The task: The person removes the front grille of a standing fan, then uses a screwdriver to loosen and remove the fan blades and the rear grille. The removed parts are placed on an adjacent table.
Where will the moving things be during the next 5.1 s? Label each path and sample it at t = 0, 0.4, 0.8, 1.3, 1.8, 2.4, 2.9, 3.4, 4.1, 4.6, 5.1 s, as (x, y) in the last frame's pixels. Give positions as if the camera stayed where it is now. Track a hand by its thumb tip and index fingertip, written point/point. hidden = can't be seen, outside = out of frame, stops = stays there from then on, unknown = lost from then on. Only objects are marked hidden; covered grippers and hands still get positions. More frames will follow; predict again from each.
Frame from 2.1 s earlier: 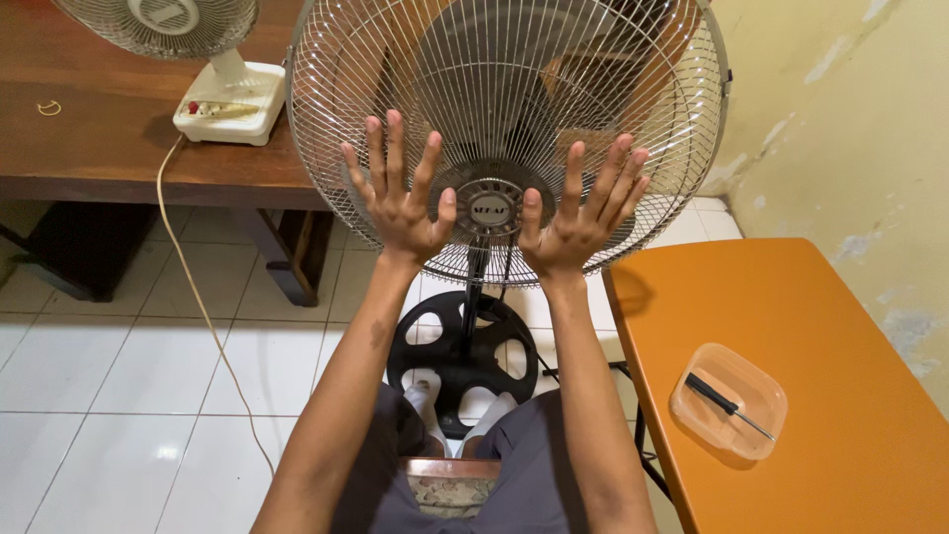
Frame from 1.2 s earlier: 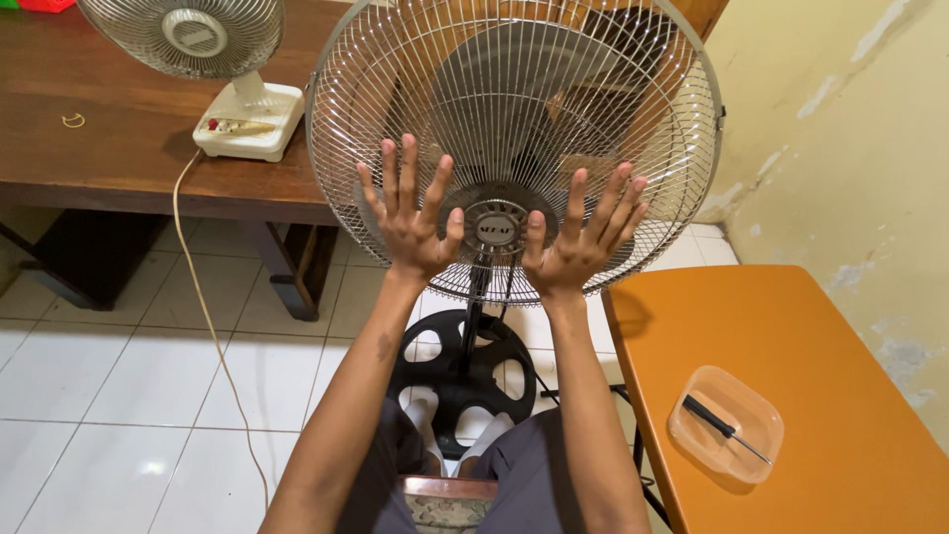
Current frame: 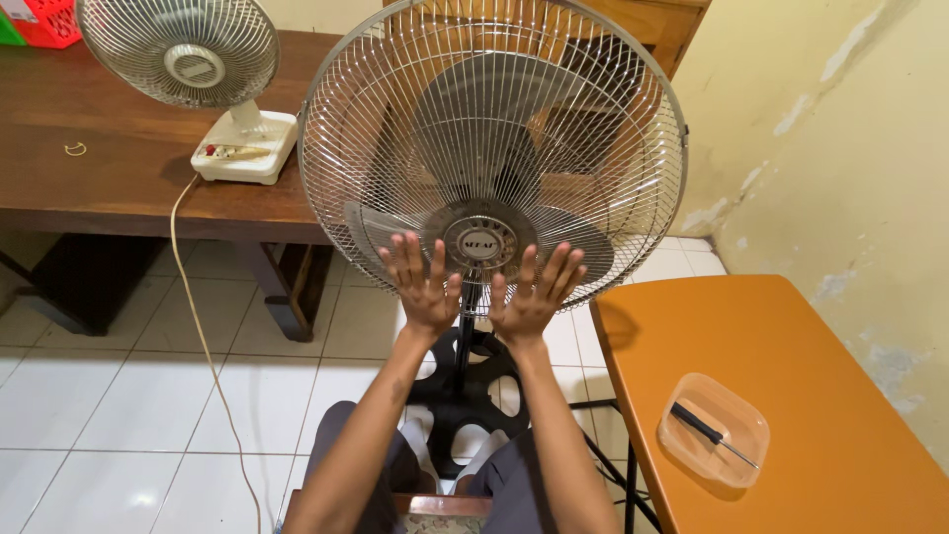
front wire fan grille: (489, 166) (489, 166) (489, 166) (489, 166) (475, 180) (471, 174) (467, 180) (466, 181) (489, 185) (502, 192) (488, 184)
left hand: (455, 275)/(438, 241) (475, 256)/(457, 208) (490, 185)/(477, 121) (519, 215)/(494, 146) (633, 168)/(674, 117) (671, 142)/(659, 140) (666, 146)/(650, 146) (670, 148)/(661, 137) (563, 90)/outside (533, 103)/outside (397, 112)/(332, 44)
right hand: (501, 275)/(533, 247) (555, 255)/(585, 217) (650, 189)/(694, 160) (636, 221)/(692, 199) (659, 209)/(674, 193) (686, 167)/(674, 173) (687, 169)/(673, 176) (695, 171)/(705, 159) (698, 169)/(701, 150) (442, 121)/(421, 60) (386, 102)/(409, 5)

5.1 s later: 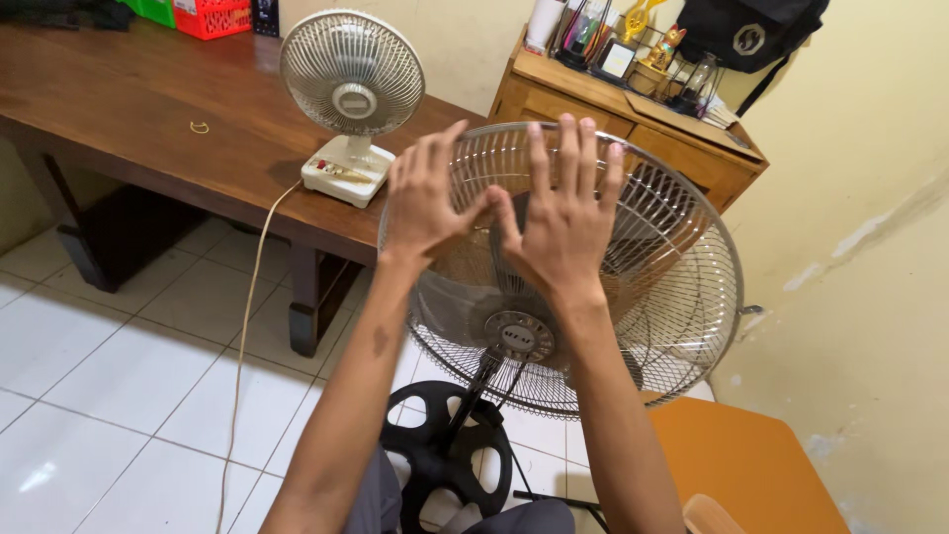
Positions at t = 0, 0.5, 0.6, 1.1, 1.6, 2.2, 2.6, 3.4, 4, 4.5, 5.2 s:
front wire fan grille: (556, 274) (574, 280) (573, 281) (565, 273) (565, 271) (552, 260) (548, 255) (514, 254) (514, 250) (547, 251) (569, 252)
left hand: (494, 195)/(459, 130) (411, 199)/(414, 187) (405, 204)/(412, 189) (398, 203)/(402, 186) (456, 242)/(458, 199) (495, 272)/(486, 232) (515, 310)/(539, 295) (615, 388)/(628, 367) (609, 386)/(623, 366) (589, 388)/(595, 377) (434, 309)/(438, 304)
right hand: (494, 189)/(538, 124) (442, 204)/(475, 145) (442, 206)/(475, 149) (446, 206)/(473, 154) (455, 199)/(477, 154) (577, 303)/(619, 273) (632, 376)/(675, 364) (642, 390)/(622, 391) (642, 395)/(639, 387) (606, 377)/(620, 354) (515, 336)/(591, 328)

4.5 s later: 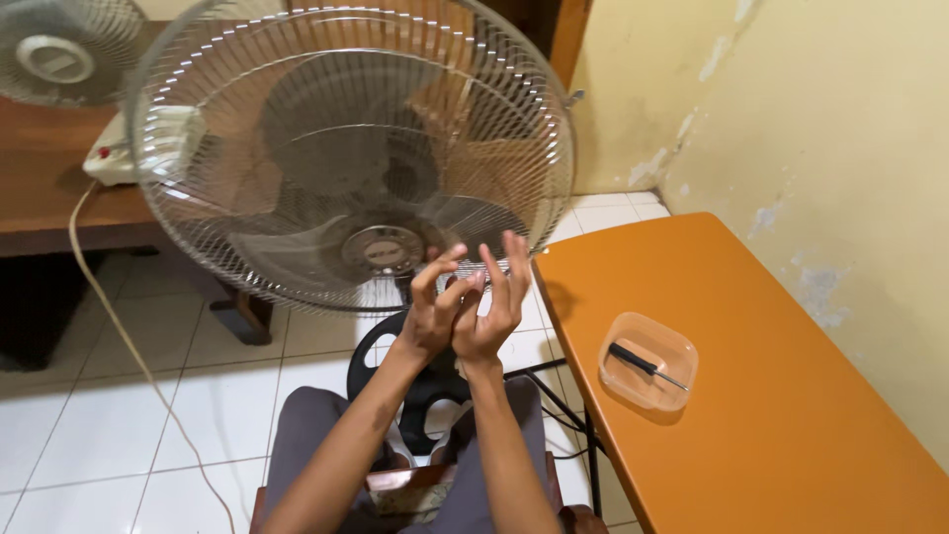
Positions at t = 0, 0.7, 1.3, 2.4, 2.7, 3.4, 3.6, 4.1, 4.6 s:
front wire fan grille: (359, 163) (383, 155) (405, 144) (375, 141) (359, 145) (329, 165) (339, 177) stops
left hand: (476, 288)/(471, 278) (280, 274)/(284, 267) (259, 274)/(287, 268) (247, 284)/(190, 258) (295, 265)/(263, 239) (437, 184)/(472, 148) (485, 147)/(513, 93) (532, 85)/(520, 76) (518, 53)/(510, 43)
right hand: (478, 274)/(484, 245) (372, 270)/(436, 233) (303, 283)/(329, 240) (302, 282)/(324, 239) (337, 280)/(370, 244) (572, 125)/(586, 113) (580, 107)/(579, 119) (585, 101)/(579, 122) (584, 86)/(578, 105)

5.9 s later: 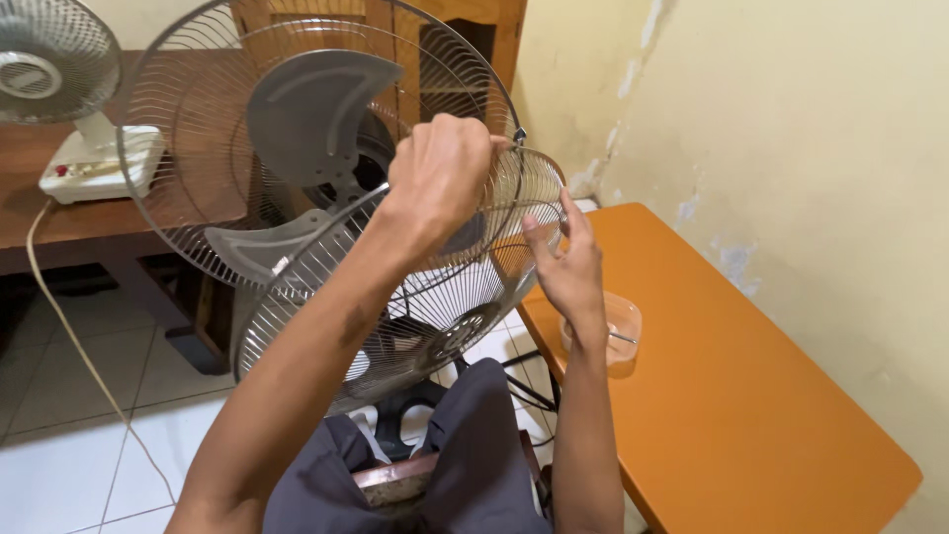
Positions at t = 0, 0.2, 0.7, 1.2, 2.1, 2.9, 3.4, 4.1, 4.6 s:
front wire fan grille: (415, 289) (447, 298) (510, 303) (604, 314) (815, 360) (823, 411) (793, 411) (784, 428) (784, 433)
left hand: (503, 146)/(473, 162) (534, 173)/(496, 185) (602, 242)/(581, 231) (717, 331)/(715, 323) (787, 453)/(841, 457) (731, 453)/(753, 456) (687, 454)/(721, 480) (727, 474)/(751, 427) (720, 466)/(737, 441)
right hand: (526, 216)/(567, 189) (539, 219)/(587, 197) (648, 223)/(599, 224) (770, 286)/(746, 286) (944, 497)/(945, 477) outside (846, 486)/(854, 488) (729, 500)/(755, 487) (730, 482)/(760, 459)

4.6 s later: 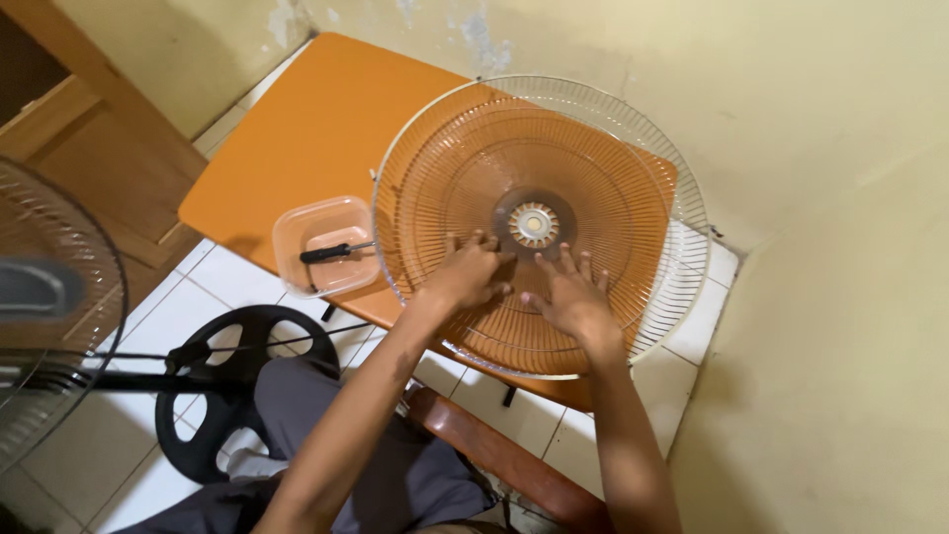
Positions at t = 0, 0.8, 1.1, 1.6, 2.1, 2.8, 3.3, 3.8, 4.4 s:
black-handled screwdriver: (338, 251) (354, 252) (354, 248) (333, 225) (350, 258) (422, 246) (450, 261) (374, 257) outside
clear plastic container: (328, 246) (328, 246) (328, 246) (328, 246) (330, 260) (325, 223) stops
left hand: (506, 294)/(511, 256) (346, 264)/(351, 246) (333, 256)/(340, 245) (313, 242)/(304, 221) (289, 288)/(270, 285) (378, 251)/(372, 241) (411, 288)/(419, 272) (299, 305)/(296, 286) outside
right hand: (523, 299)/(539, 255) (375, 259)/(370, 242) (379, 269)/(374, 240) (326, 254)/(320, 240) (357, 273)/(357, 263) (432, 261)/(429, 252) (456, 280)/(464, 275) (368, 279)/(371, 259) outside

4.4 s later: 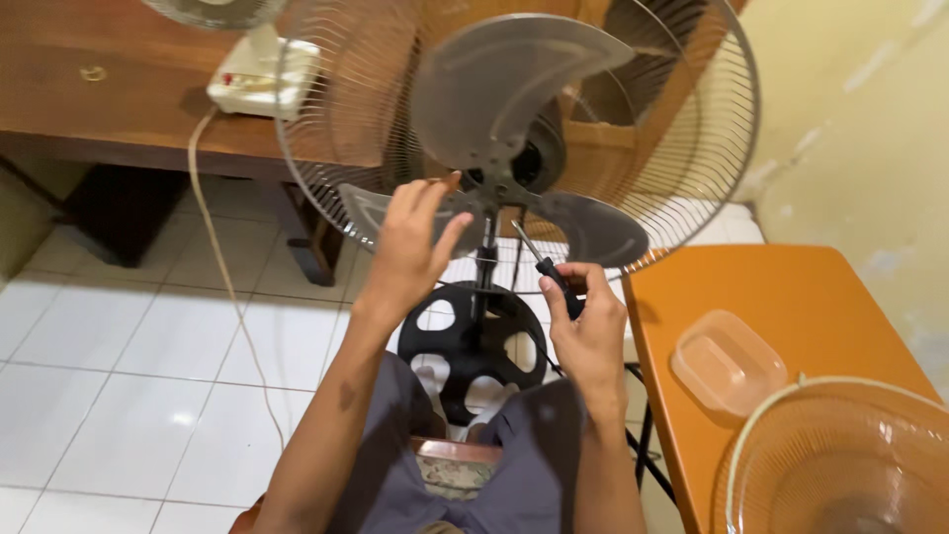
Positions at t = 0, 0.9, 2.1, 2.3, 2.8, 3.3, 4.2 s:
black-handled screwdriver: (546, 267) (513, 252) (510, 235) stops
grey three-blade fan propeller: (500, 188) (475, 186) stops
left hand: (467, 217)/(453, 183) (477, 196)/(470, 182) (475, 192)/(474, 174) (468, 187)/(473, 168) (471, 188)/(472, 175) (480, 196)/(478, 170) (476, 197)/(475, 172)
right hand: (545, 282)/(561, 273) (502, 256)/(518, 247) (505, 240)/(516, 229) (507, 240)/(514, 230) (504, 243)/(512, 232) (499, 245)/(510, 235) (498, 243)/(498, 237)

